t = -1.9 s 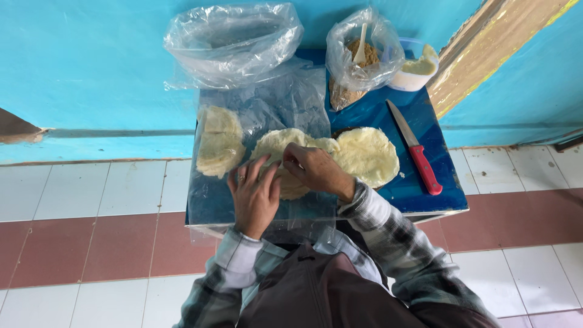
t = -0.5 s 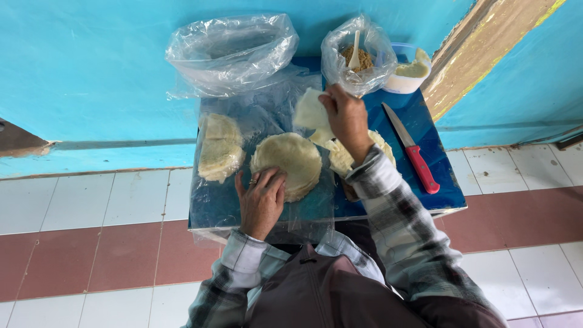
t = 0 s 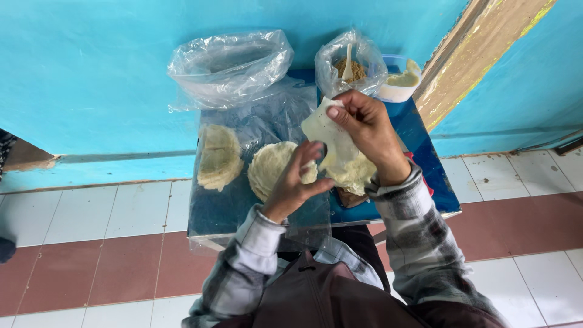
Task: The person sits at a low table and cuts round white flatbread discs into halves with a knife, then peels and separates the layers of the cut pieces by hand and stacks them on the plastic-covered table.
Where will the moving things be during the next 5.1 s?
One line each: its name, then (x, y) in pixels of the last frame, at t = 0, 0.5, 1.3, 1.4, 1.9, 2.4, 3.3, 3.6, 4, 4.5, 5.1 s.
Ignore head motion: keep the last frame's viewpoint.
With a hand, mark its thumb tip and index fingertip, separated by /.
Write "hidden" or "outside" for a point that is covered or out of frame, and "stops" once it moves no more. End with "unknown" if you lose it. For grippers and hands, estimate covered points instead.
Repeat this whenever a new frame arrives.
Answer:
thin round white flatbread sheet: (335, 141) (337, 151) (364, 172) (373, 174) (373, 178) (365, 172) (365, 162) (369, 162) (370, 167) (372, 168) (365, 171)
left hand: (328, 184)/(314, 143) (304, 182)/(306, 177) (337, 209)/(345, 203) (335, 213)/(344, 208) (344, 211)/(343, 197) (366, 172)/(367, 154) (354, 154)/(359, 154) (363, 174)/(363, 153) (358, 156)/(364, 159) (370, 154)/(365, 153) (353, 171)/(347, 167)
right hand: (332, 110)/(331, 109) (350, 118)/(348, 120) (381, 149)/(380, 146) (385, 151)/(385, 146) (377, 167)/(373, 161) (368, 173)/(371, 146) (378, 179)/(374, 173) (380, 179)/(381, 173) (380, 182)/(380, 176) (375, 182)/(376, 176) (389, 168)/(386, 167)

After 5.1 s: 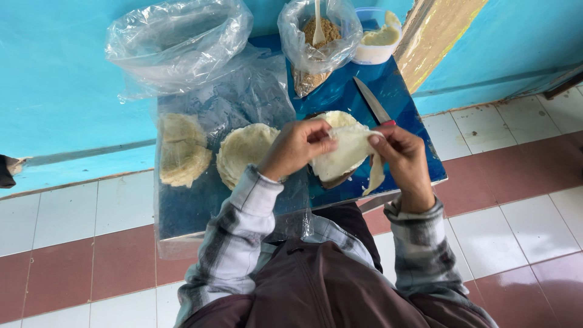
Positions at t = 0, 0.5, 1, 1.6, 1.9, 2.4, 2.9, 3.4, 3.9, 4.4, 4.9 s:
thin round white flatbread sheet: (343, 151) (334, 140) stops
left hand: (335, 145)/(328, 141) (320, 125)/(311, 115) (320, 145)/(318, 134) (325, 151)/(321, 147) (328, 161)/(329, 146) (317, 141)/(314, 136) (334, 162)/(337, 140) (262, 181)/(260, 171) (255, 179)/(255, 166) (250, 169)/(250, 166) (272, 180)/(268, 177)
right hand: (373, 138)/(369, 136) (351, 120)/(354, 111) (356, 140)/(360, 133) (335, 147)/(332, 125) (334, 139)/(329, 119) (337, 182)/(334, 165) (331, 161)/(335, 122) (288, 175)/(285, 165) (278, 178)/(275, 168) (290, 174)/(284, 168) (289, 171)/(287, 166)

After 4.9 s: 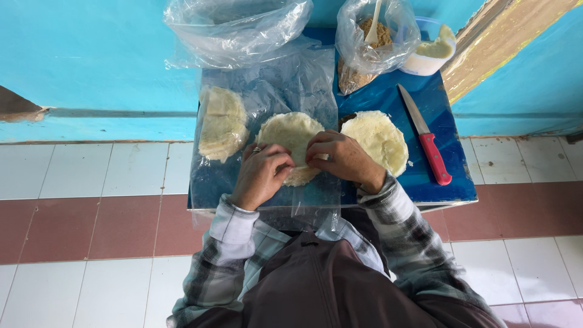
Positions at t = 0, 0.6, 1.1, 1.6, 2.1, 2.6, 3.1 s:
left hand: (293, 172)/(290, 168) (311, 165)/(309, 161) (293, 143)/(297, 134) (283, 115)/(287, 113) (284, 114)/(288, 113) (286, 125)/(281, 123) (267, 109)/(283, 121)
right hand: (312, 166)/(311, 161) (331, 145)/(330, 137) (325, 144)/(322, 136) (315, 142)/(313, 133) (302, 123)/(298, 110) (296, 122)/(297, 116) (292, 148)/(293, 141)

